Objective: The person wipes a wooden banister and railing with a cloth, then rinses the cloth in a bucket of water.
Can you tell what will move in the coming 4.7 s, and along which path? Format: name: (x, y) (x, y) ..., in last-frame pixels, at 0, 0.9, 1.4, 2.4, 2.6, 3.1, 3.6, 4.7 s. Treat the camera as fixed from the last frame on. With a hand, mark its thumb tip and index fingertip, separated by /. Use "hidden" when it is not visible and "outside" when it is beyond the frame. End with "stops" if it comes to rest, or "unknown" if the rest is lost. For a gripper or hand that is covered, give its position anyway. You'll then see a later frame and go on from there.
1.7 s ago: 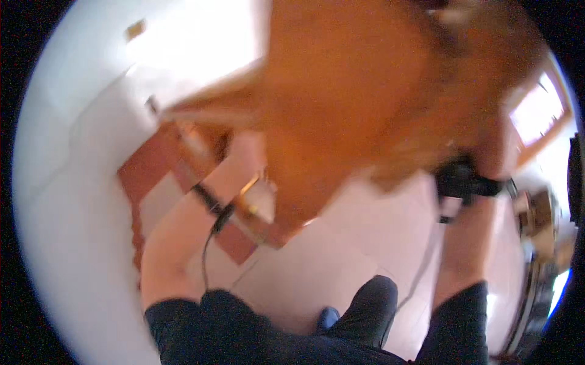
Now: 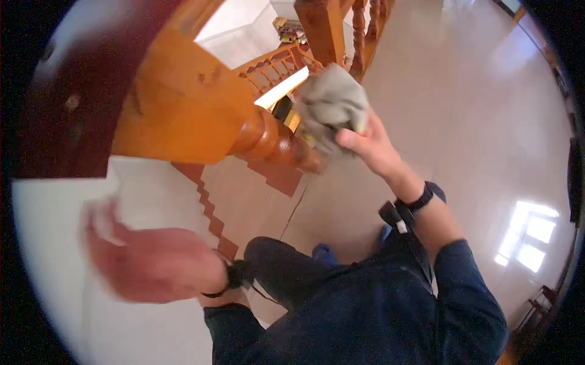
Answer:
grey cloth with orange patch: (331, 108) (308, 142) (287, 185) (303, 150) (270, 137) (296, 128) (280, 109) (272, 189)
left hand: (175, 227)/(131, 199) (143, 77)/(77, 99) (204, 109)/(146, 125) (182, 139)/(166, 106) (187, 139)/(164, 109) (215, 135)/(175, 109) (224, 118)/(167, 110) (253, 191)/(260, 170)
right hand: (340, 126)/(337, 98) (313, 147)/(317, 146) (302, 171)/(288, 171) (280, 150)/(289, 155) (247, 138)/(254, 150) (305, 118)/(302, 128) (279, 100)/(267, 104) (284, 182)/(279, 154)

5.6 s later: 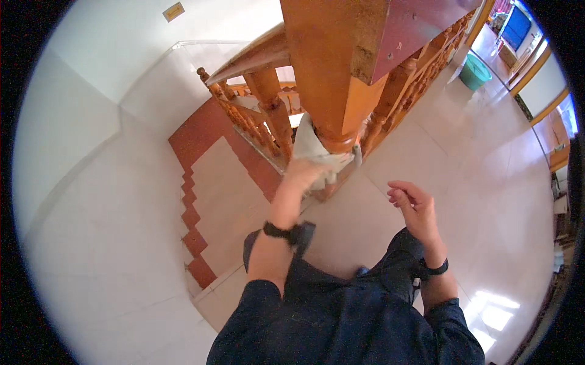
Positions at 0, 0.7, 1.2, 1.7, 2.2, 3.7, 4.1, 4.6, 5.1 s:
grey cloth with orange patch: (318, 153) (293, 150) (315, 149) (302, 149) (298, 148) (292, 163) (326, 155) (329, 169) (317, 201)
left hand: (340, 157)/(324, 137) (327, 155)/(293, 122) (348, 131)/(312, 110) (313, 134)/(298, 123) (320, 127)/(298, 118) (280, 174)/(272, 158) (273, 125)/(270, 118) (275, 177)/(273, 168) (306, 249)/(303, 232)
right hand: (393, 193)/(389, 185) (397, 198)/(391, 193) (424, 195)/(415, 193) (402, 191)/(391, 187) (396, 175)/(382, 175) (349, 111)/(344, 115) (336, 187)/(336, 181) (351, 178)/(347, 177) (345, 162)/(343, 166)

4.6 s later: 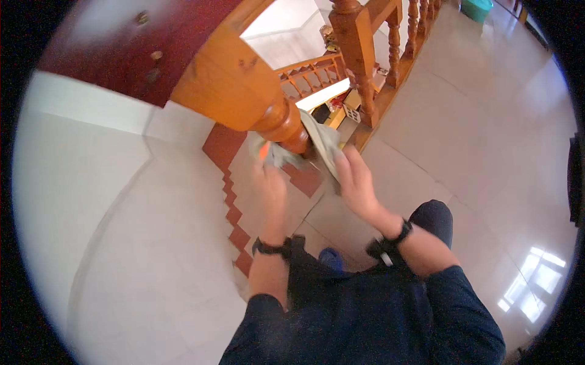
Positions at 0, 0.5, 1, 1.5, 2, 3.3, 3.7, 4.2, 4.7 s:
grey cloth with orange patch: (320, 146) (316, 181) (326, 184) (332, 165) (332, 160) (257, 190) (326, 175) (350, 167) (286, 148)
left hand: (271, 166)/(270, 157) (314, 231)/(310, 215) (310, 211)/(308, 199) (237, 159)/(246, 142) (337, 219)/(339, 206) (203, 232)/(200, 199) (362, 274)/(368, 261) (325, 230)/(320, 223) (130, 226)/(134, 204)
right hand: (338, 152)/(338, 151) (336, 135)/(337, 139) (367, 172)/(363, 176) (346, 230)/(345, 224) (353, 136)/(349, 141) (364, 185)/(356, 178) (347, 135)/(343, 128) (401, 214)/(403, 215) (425, 183)/(411, 158)

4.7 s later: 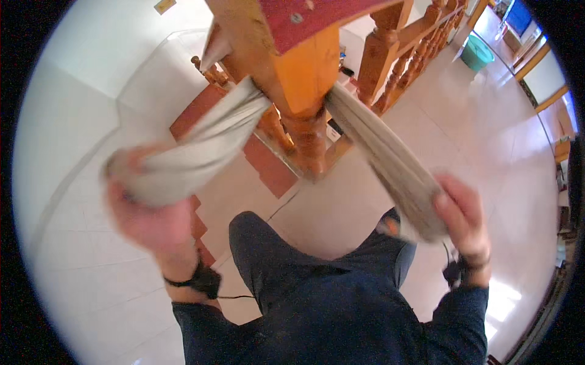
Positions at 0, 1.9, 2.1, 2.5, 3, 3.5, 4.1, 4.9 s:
grey cloth with orange patch: (366, 137) (323, 184) (323, 182) (322, 180) (320, 177) (307, 189) (314, 182) (420, 161)
left hand: (120, 185)/(133, 158) (300, 180)/(299, 172) (321, 221)/(323, 222) (305, 193)/(300, 189) (313, 206)/(309, 202) (324, 239)/(321, 238) (329, 231)/(324, 229) (257, 147)/(264, 141)
right hand: (438, 192)/(426, 172) (325, 247)/(325, 244) (331, 198)/(332, 199) (332, 233)/(332, 231) (330, 214)/(333, 214) (334, 161)/(335, 159) (342, 175)/(343, 176) (476, 170)/(459, 163)

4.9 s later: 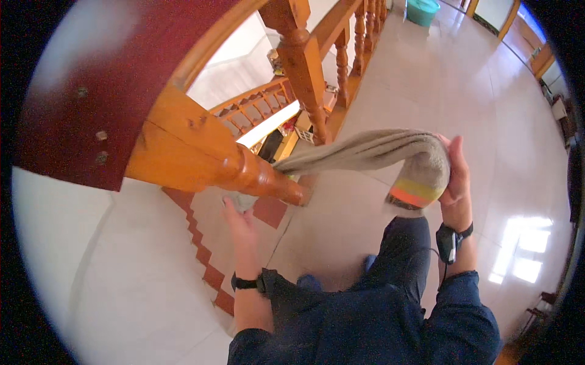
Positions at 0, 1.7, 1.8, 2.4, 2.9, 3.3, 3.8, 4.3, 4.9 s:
grey cloth with orange patch: (384, 153) (303, 76) (300, 77) (323, 67) (324, 88) (317, 72) (292, 51) (349, 102) (330, 79)
left hand: (225, 199)/(231, 189) (260, 40)/(242, 44) (261, 41)/(249, 42) (271, 39)/(265, 45) (373, 166)/(360, 157) (330, 117)/(322, 103) (374, 165)/(369, 149) (426, 237)/(425, 223) (398, 122)/(390, 110)
right hand: (450, 138)/(428, 138) outside/(270, 10) outside/(267, 14) (323, 108)/(332, 95) (313, 40)/(318, 33) (345, 131)/(355, 125) (283, 67)/(292, 69) (350, 44)/(342, 38) (387, 101)/(379, 94)

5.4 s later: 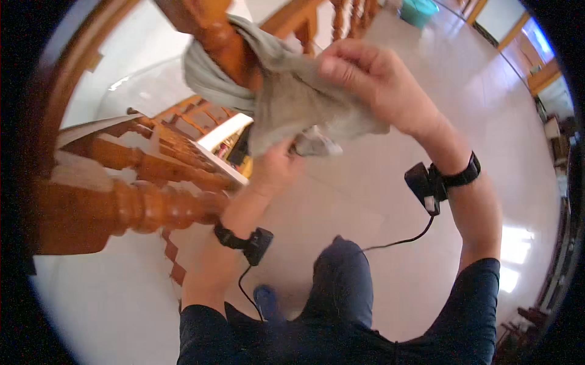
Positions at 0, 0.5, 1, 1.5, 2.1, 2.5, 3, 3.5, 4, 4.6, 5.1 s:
grey cloth with orange patch: (288, 96) (284, 100) (292, 58) (267, 44) (258, 37) (205, 101) (289, 155) (284, 159) (311, 149) (299, 138) (287, 150)
left hand: (301, 155)/(299, 135) (226, 106)/(222, 94) (240, 177)/(243, 170) (214, 46)/(220, 41) (211, 63)/(206, 62) (210, 91)/(213, 90) (281, 183)/(278, 173) (344, 230)/(336, 225) (388, 202)/(380, 193) (337, 156)/(325, 145) (332, 203)/(320, 200)
right hand: (331, 89)/(330, 92) (382, 180)/(379, 178) (333, 15)/(322, 13) (250, 8)/(242, 1) (277, 65)/(266, 73) (251, 83)/(245, 88) (318, 149)/(312, 149) (290, 143)/(291, 136) (321, 133)/(312, 129) (350, 128)/(345, 138) (308, 154)/(313, 161)

